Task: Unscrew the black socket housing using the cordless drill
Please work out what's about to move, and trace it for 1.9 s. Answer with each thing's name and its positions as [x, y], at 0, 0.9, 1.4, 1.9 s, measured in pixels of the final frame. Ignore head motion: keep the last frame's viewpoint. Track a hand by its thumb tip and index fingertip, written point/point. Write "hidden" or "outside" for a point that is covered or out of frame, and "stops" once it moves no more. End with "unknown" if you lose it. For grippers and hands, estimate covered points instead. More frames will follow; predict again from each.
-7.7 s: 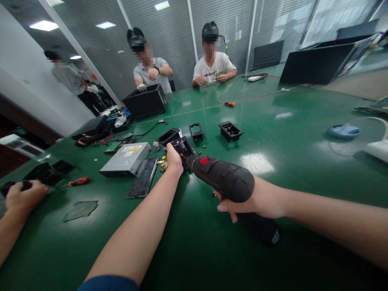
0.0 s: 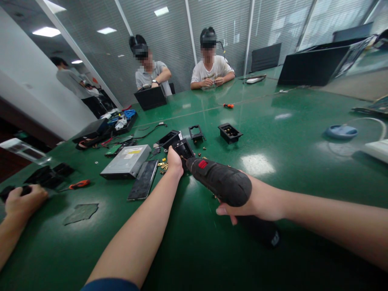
right hand: [212, 232]/[218, 201] [211, 229]/[219, 202] [213, 220]/[218, 200] [214, 220]/[219, 201]

